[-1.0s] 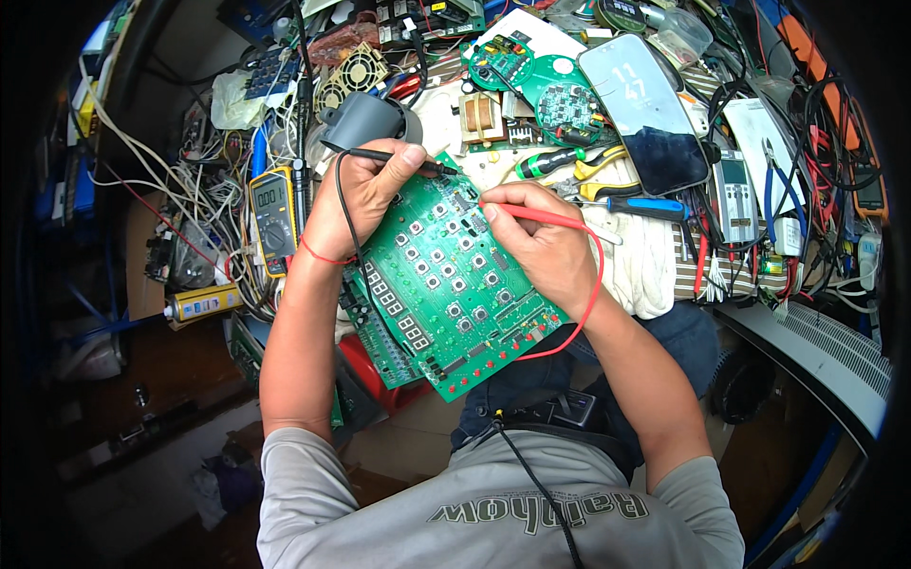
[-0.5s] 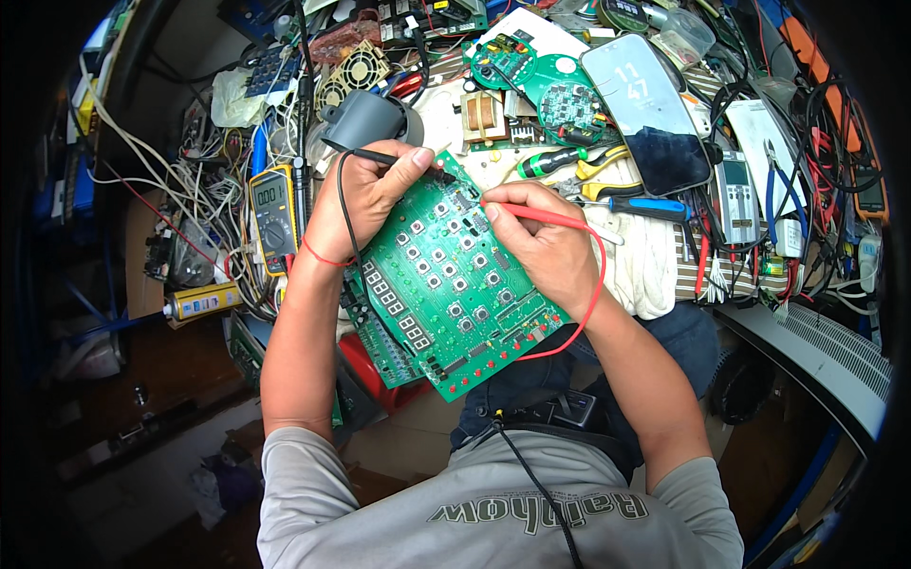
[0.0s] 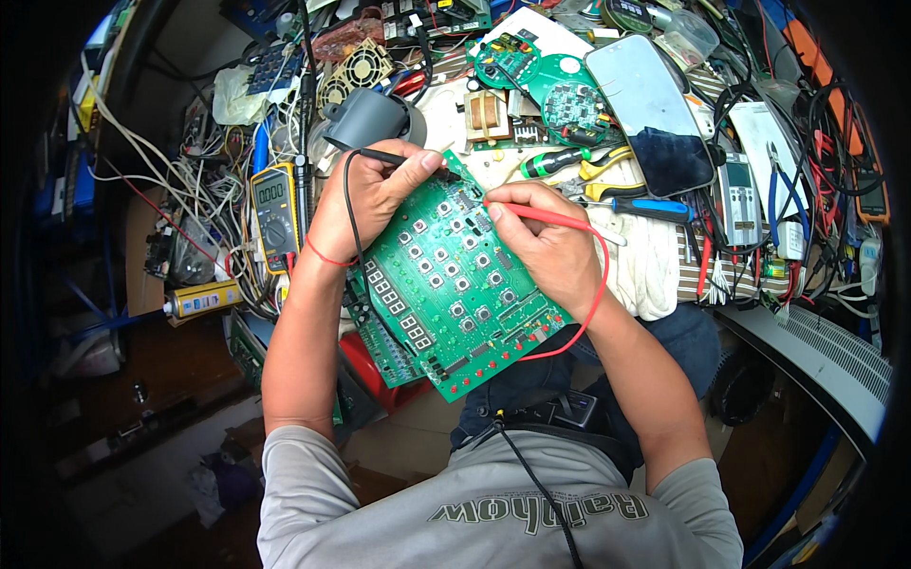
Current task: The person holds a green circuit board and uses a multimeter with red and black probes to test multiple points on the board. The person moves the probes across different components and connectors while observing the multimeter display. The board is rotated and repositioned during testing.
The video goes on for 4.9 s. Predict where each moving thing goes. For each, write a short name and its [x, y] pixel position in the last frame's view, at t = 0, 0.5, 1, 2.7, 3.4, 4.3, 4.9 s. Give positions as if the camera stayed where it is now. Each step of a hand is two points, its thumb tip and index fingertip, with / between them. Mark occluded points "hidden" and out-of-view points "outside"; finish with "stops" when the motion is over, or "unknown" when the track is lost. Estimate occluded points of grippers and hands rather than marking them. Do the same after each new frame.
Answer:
left hand: [433, 156]/[435, 171] [437, 161]/[436, 173] [437, 160]/[435, 171] [450, 162]/[444, 171] [451, 162]/[445, 171] [451, 161]/[443, 171] [443, 158]/[441, 159]

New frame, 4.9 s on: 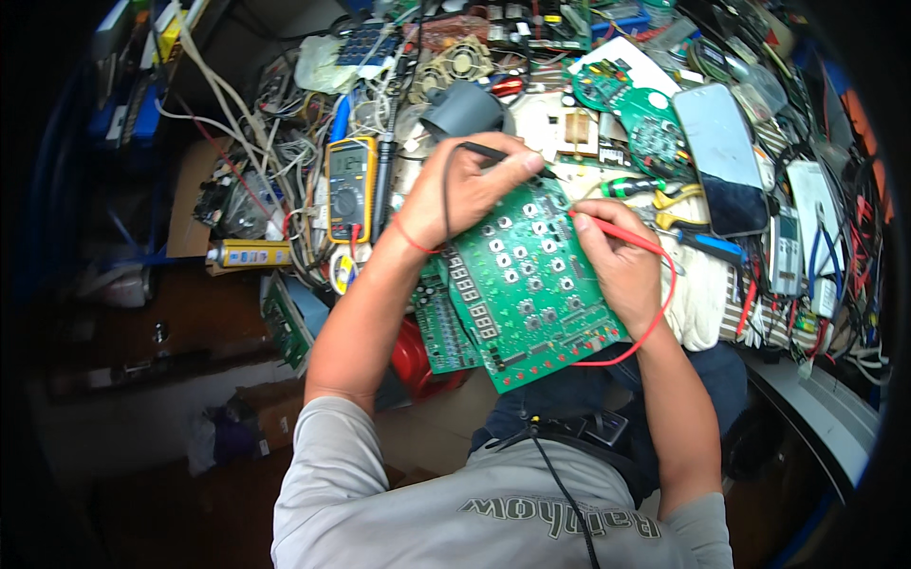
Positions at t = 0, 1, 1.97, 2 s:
black multimeter probe: [498, 155] [443, 385] hidden hidden
red multimeter probe: [615, 230] [674, 284] [728, 465] [726, 464]
left hand: [537, 162]/[531, 163] [490, 396]/[496, 353] [514, 380]/[515, 368] [516, 385]/[518, 373]
right hand: [579, 220]/[576, 209] [648, 267]/[639, 249] [728, 446]/[737, 438] [726, 448]/[736, 437]

